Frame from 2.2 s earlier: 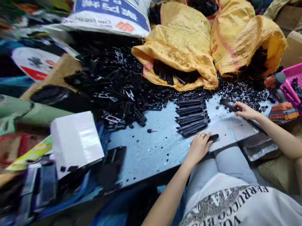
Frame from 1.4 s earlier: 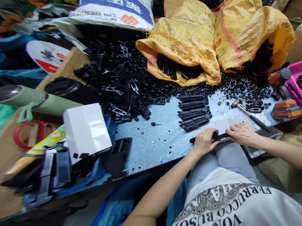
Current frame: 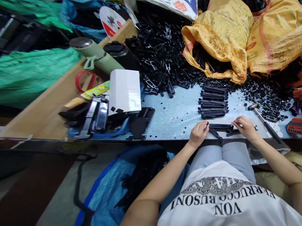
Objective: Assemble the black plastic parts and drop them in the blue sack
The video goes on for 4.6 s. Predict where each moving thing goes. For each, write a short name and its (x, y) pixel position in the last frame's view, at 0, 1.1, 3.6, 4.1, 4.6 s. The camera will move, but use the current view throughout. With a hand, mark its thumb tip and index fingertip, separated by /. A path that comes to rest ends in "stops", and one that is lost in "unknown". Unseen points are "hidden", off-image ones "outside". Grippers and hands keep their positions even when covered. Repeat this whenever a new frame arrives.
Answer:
orange cordless drill: (297, 116) (297, 116) outside (225, 70) (220, 72)
left hand: (208, 126)/(207, 123) (231, 133)/(229, 125) (228, 99)/(220, 91) (233, 104)/(226, 94) (234, 105)/(226, 94)
right hand: (233, 123)/(234, 126) (236, 131)/(231, 123) (283, 95)/(289, 98) (219, 79)/(223, 77) (217, 85)/(219, 82)

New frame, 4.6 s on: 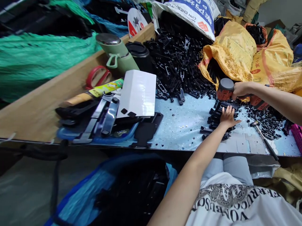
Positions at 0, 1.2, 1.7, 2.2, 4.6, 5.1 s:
orange cordless drill: (238, 92) (234, 113) (226, 121) (263, 100) (255, 127) (296, 130)
left hand: (242, 120)/(234, 109) (240, 132)/(232, 119) (240, 131)/(232, 119) (231, 115)/(229, 108) (227, 140)/(226, 126) (229, 137)/(228, 134)
right hand: (233, 102)/(235, 100) (232, 122)/(233, 119) (225, 132)/(225, 126) (251, 107)/(254, 104) (252, 139)/(251, 137) (282, 125)/(284, 123)

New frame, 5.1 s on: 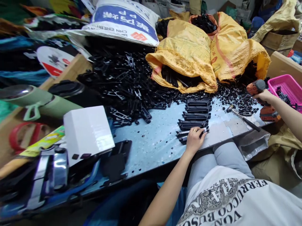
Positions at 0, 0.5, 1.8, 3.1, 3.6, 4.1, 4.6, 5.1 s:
bunch of assembled black plastic brackets: (196, 117) (196, 117) (167, 170) outside hidden hidden hidden hidden
black plastic channel piece: hidden hidden hidden hidden hidden hidden (203, 89) (208, 102)
yellow woven sack: (185, 56) (185, 56) (185, 56) (185, 56) (185, 56) (179, 58) (186, 61) (189, 65)
left hand: (206, 133)/(205, 130) (206, 132)/(205, 131) (164, 182)/(165, 174) (171, 206)/(167, 212) (153, 102)/(151, 101) (156, 64)/(155, 70) (163, 65)/(164, 70) (151, 95)/(146, 96)
right hand: (252, 99)/(254, 97) (260, 92)/(270, 88) (167, 183)/(163, 157) (182, 193)/(178, 186) (190, 153)/(186, 153) (203, 125)/(201, 128) (207, 101)/(209, 95) (210, 104)/(211, 98)

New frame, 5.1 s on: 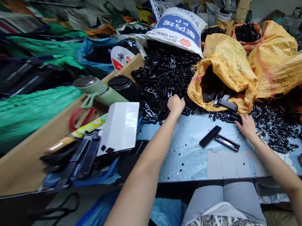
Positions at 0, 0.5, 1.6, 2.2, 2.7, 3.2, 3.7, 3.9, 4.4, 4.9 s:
black plastic channel piece: (235, 117) (222, 156) (235, 156) (238, 162) (232, 160) (227, 160) (227, 160) (230, 157) (234, 161) (230, 158)
short black plastic link: hidden (170, 113) (224, 161) (229, 163) hidden hidden hidden hidden (219, 161) (216, 158)
long black plastic arm: hidden hidden hidden hidden hidden hidden (280, 96) (274, 105) (253, 157) (251, 168)
left hand: (182, 98)/(178, 98) (183, 103)/(180, 98) (224, 163)/(225, 152) (229, 161)/(231, 148) (228, 162)/(237, 157) (224, 161)/(230, 155) (224, 160)/(231, 154) (226, 159)/(231, 152) (237, 155)/(231, 139) (244, 172)/(239, 154)
right hand: (237, 120)/(240, 113) (227, 154)/(224, 145) (232, 161)/(228, 148) (235, 168)/(233, 148) (259, 109)/(261, 104) (270, 96)/(282, 90) (276, 101)/(286, 94) (275, 113)/(281, 101) (267, 166)/(259, 151) (250, 172)/(252, 167)

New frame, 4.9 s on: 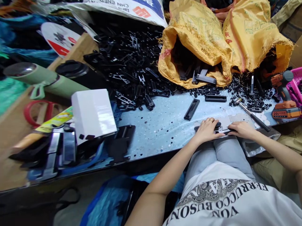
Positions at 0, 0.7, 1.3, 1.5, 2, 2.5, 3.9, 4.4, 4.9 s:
black plastic channel piece: (210, 127) (209, 128) (210, 126) (210, 125) (210, 125) (211, 126) (212, 139) (211, 157) (211, 172)
short black plastic link: (198, 129) (195, 131) (197, 129) (205, 132) (205, 132) (206, 133) hidden hidden hidden
long black plastic arm: (229, 130) (227, 126) (228, 126) (227, 126) (230, 126) (230, 126) (225, 140) (224, 154) (224, 171)
left hand: (223, 134)/(218, 122) (220, 132)/(215, 124) (221, 126)/(217, 116) (193, 91)/(192, 92) (193, 112)/(192, 110) (200, 127)/(201, 123) (214, 136)/(207, 138) (202, 146)/(204, 156) (197, 164)/(199, 164)
right hand: (229, 133)/(231, 130) (226, 129)/(228, 126) (228, 128)/(229, 124) (227, 129)/(228, 125) (227, 92)/(226, 92) (222, 113)/(223, 113) (228, 142)/(233, 135) (220, 142)/(225, 149) (225, 156)/(229, 155)

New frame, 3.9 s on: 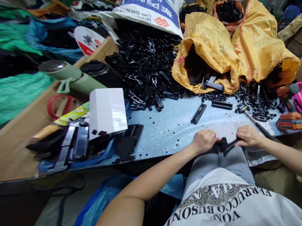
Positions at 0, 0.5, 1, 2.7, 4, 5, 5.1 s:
black plastic channel piece: (218, 144) (218, 162) (220, 177) (196, 105) stops
black plastic channel piece: (199, 114) (199, 114) (199, 114) (214, 132) (226, 125) (214, 131) (213, 130)
long black plastic arm: (232, 146) (232, 160) (233, 176) hidden hidden hidden hidden
short black plastic link: hidden hidden hidden (161, 107) (212, 125) hidden hidden
left hand: (222, 141)/(215, 142) (212, 150)/(212, 160) (209, 167)/(208, 168) (170, 108)/(168, 104) (216, 125)/(218, 121) (214, 134)/(218, 123) (215, 136)/(224, 132)
right hand: (235, 148)/(240, 141) (229, 147)/(232, 155) (235, 161)/(237, 161) (210, 135)/(207, 128) (221, 125)/(217, 114) (242, 102)/(239, 99) (254, 92)/(253, 92)

